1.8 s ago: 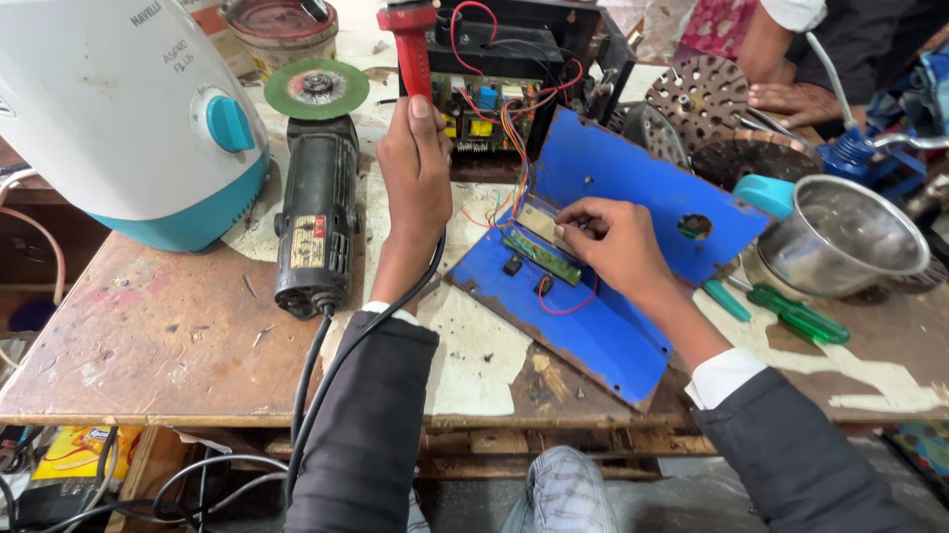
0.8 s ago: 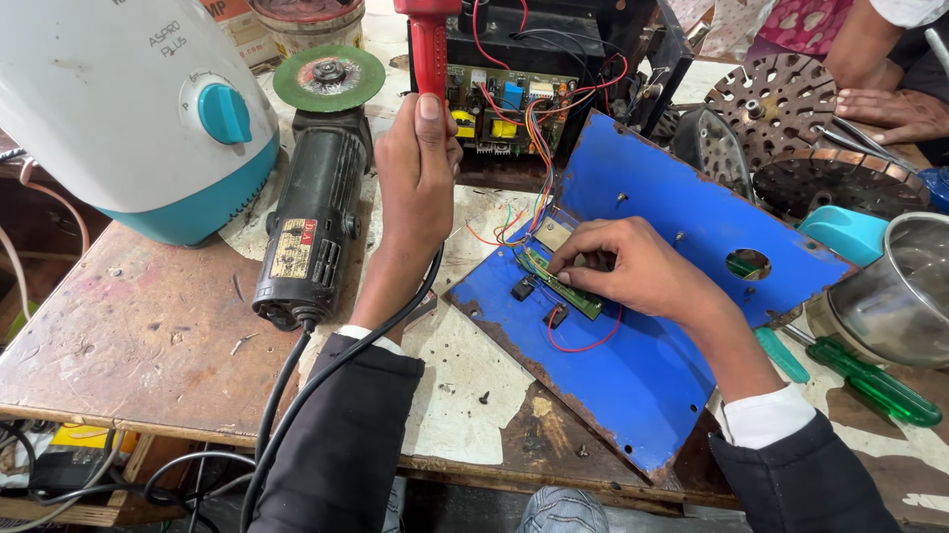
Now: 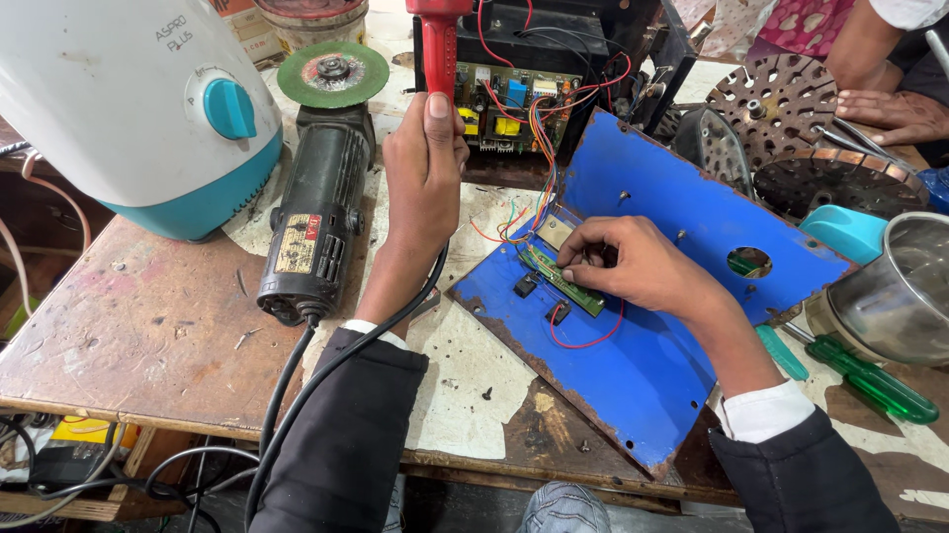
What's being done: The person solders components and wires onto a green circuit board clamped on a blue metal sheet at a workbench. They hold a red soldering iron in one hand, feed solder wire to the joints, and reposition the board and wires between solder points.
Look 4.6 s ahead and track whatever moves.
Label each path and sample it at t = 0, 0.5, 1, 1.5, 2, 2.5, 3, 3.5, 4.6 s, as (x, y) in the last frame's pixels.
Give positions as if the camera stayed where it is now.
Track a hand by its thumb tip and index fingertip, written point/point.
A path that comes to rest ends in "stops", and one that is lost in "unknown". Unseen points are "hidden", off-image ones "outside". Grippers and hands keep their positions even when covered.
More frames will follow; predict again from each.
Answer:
red soldering iron: (439, 22) (448, 27) (462, 28) (494, 24) (543, 113) (848, 228) (701, 223) (724, 260) (679, 336)
left hand: (436, 98)/(457, 133) (444, 100)/(461, 138) (451, 100)/(468, 139) (479, 104)/(479, 146) (556, 203)/(552, 229) (585, 340)/(582, 349) (517, 272)/(487, 229) (528, 268)/(458, 218) (488, 244)/(425, 212)
right hand: (569, 276)/(565, 265) (560, 268)/(565, 267) (565, 269)/(562, 260) (577, 221)/(573, 223) (627, 241)/(550, 229) (771, 262)/(724, 274) (704, 264)/(710, 288) (717, 294)/(724, 292) (696, 374)/(731, 361)

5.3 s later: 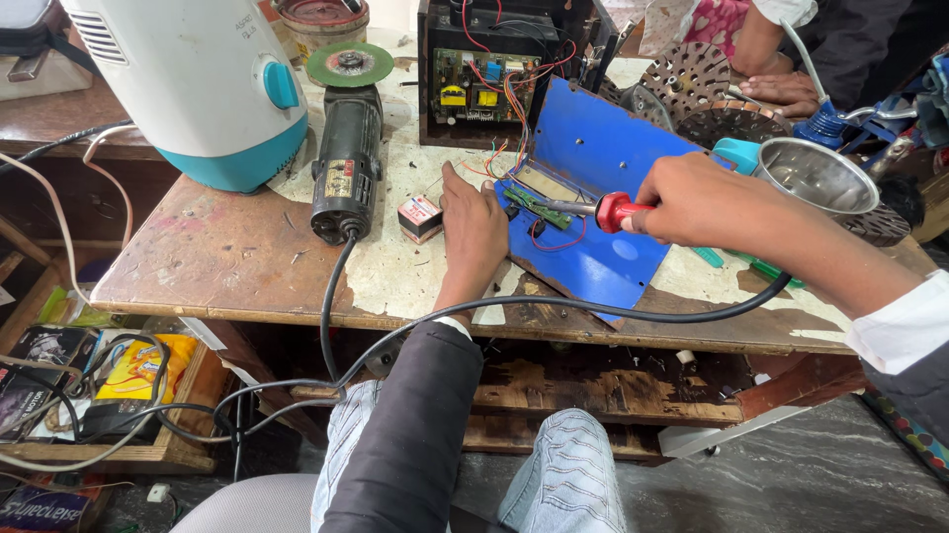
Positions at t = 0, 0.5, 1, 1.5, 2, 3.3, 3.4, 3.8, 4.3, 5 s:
red soldering iron: (618, 213) (615, 214) (614, 214) (610, 216) (609, 217) (612, 221) (611, 221) (610, 222) (610, 223) (623, 165)
left hand: (490, 186)/(444, 163) (488, 185)/(441, 165) (485, 186)/(440, 165) (485, 187)/(440, 165) (485, 188)/(440, 166) (485, 186)/(441, 167) (484, 187)/(440, 167) (484, 187)/(440, 168) (485, 186)/(440, 168) (480, 204)/(442, 165)
right hand: (629, 230)/(658, 233) (623, 227)/(646, 228) (620, 229)/(649, 233) (620, 231)/(650, 239) (618, 232)/(651, 241) (619, 231)/(647, 247) (618, 232)/(649, 249) (617, 234)/(654, 251) (615, 235)/(652, 251) (627, 180)/(647, 212)

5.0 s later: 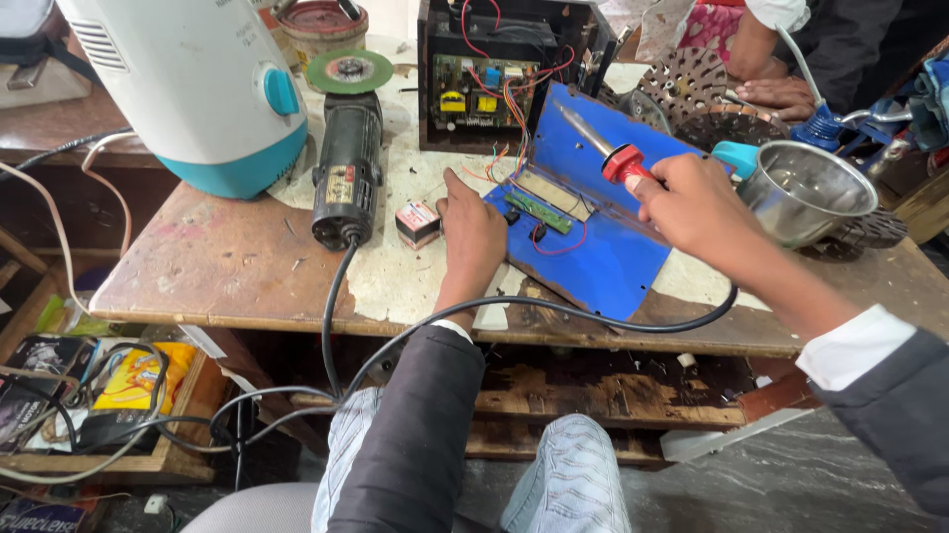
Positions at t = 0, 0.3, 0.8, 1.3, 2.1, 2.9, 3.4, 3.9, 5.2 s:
red soldering iron: (627, 167) (624, 128) (643, 88) (626, 90) (620, 97) (612, 101) (601, 110) (577, 124) (570, 124)
bundle of thin coloured wires: (512, 160) (512, 160) (512, 160) (521, 157) (529, 152) stops
left hand: (482, 209)/(444, 170) (479, 211)/(444, 154) (480, 195)/(453, 143) (493, 147)/(478, 142) (526, 158)/(523, 158) (516, 162)/(507, 149) (528, 161)/(524, 153) stops
right hand: (631, 183)/(651, 215) (617, 150)/(621, 157) (629, 102)/(633, 104) (625, 99)/(606, 110) (615, 106)/(602, 115) (607, 112)/(594, 121) (568, 152)/(586, 128) (546, 164)/(560, 134) (551, 159)/(559, 138)

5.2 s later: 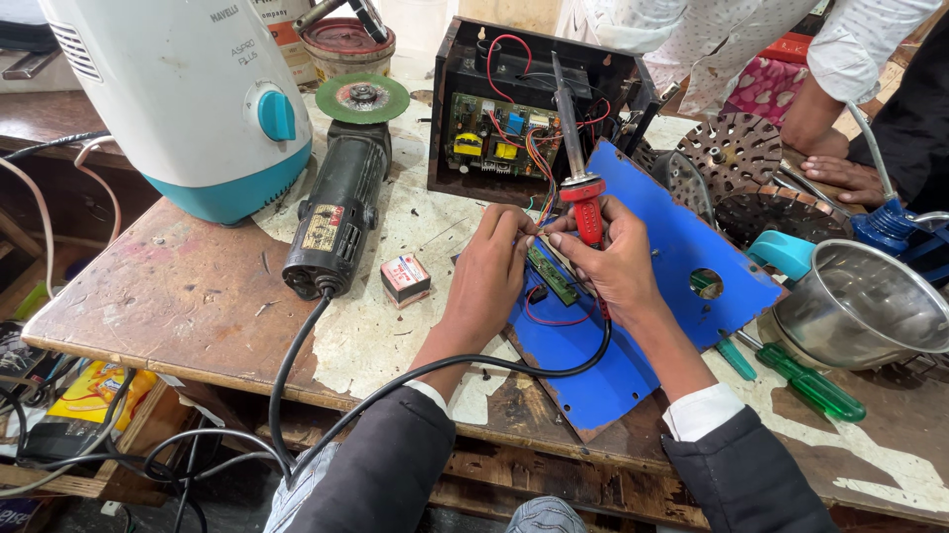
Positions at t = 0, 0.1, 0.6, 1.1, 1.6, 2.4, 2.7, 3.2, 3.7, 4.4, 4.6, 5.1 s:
left hand: (530, 237)/(525, 229) (530, 237)/(527, 228) (534, 242)/(528, 233) (533, 242)/(531, 233) (532, 258)/(536, 249) (531, 249)/(531, 234) (501, 226)/(487, 214) (492, 229)/(476, 227) (494, 230)/(489, 225) (524, 239)/(520, 231) stops
right hand: (555, 235)/(569, 211) (556, 237)/(567, 211) (552, 238)/(566, 210) (553, 235)/(566, 211) (567, 219)/(574, 221) (582, 211)/(577, 219) (580, 212)/(573, 215) (574, 212)/(565, 211) (573, 213)/(567, 215) (567, 218)/(558, 203) (567, 218)/(558, 204) (578, 211)/(572, 205)

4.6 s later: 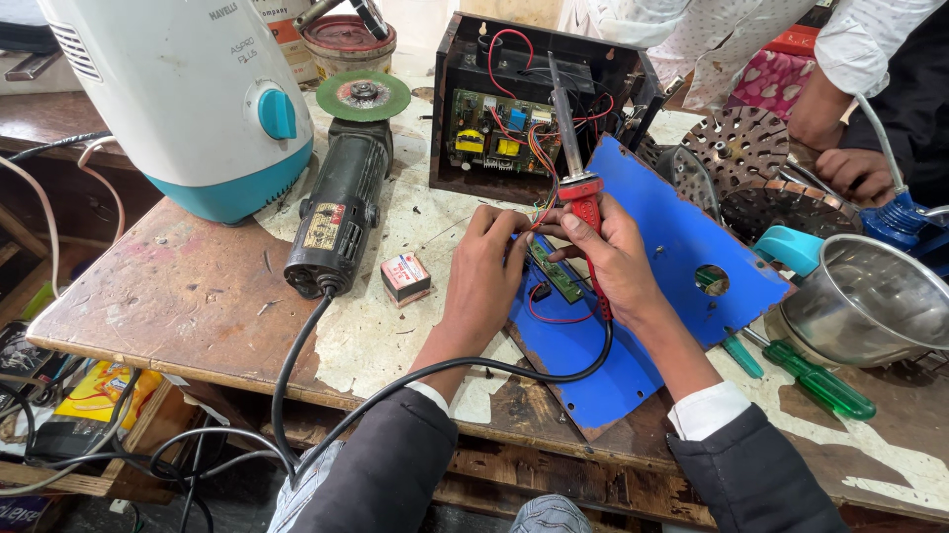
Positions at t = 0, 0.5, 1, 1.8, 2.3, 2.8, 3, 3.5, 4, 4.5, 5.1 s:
red soldering iron: (581, 197) (596, 191) (594, 193) (607, 187) (600, 192) stops
left hand: (529, 236)/(523, 229) (532, 237)/(527, 230) (532, 246)/(541, 234) (539, 260)/(541, 250) (539, 276)/(543, 269) (539, 269)/(544, 260) (540, 268)/(540, 256) (540, 273)/(540, 266) stops
right hand: (570, 212)/(561, 199) (581, 206)/(575, 200) (580, 206)/(572, 198) (591, 201)/(593, 220) (586, 207)/(586, 224) stops

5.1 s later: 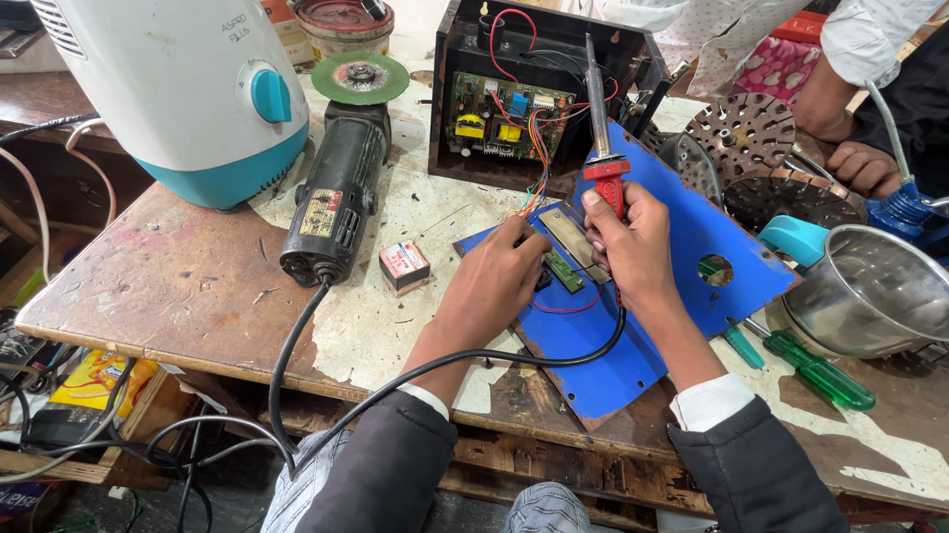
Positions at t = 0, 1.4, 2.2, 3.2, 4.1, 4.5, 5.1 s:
red soldering iron: (607, 176) (675, 313) (652, 343) (644, 339) (651, 327) (649, 332) (643, 331)
right hand: (587, 193)/(593, 210) (683, 333)/(690, 357) (658, 356)/(675, 387) (651, 348)/(676, 388) (653, 331)/(680, 376) (651, 337)/(676, 380) (646, 335)/(660, 368)

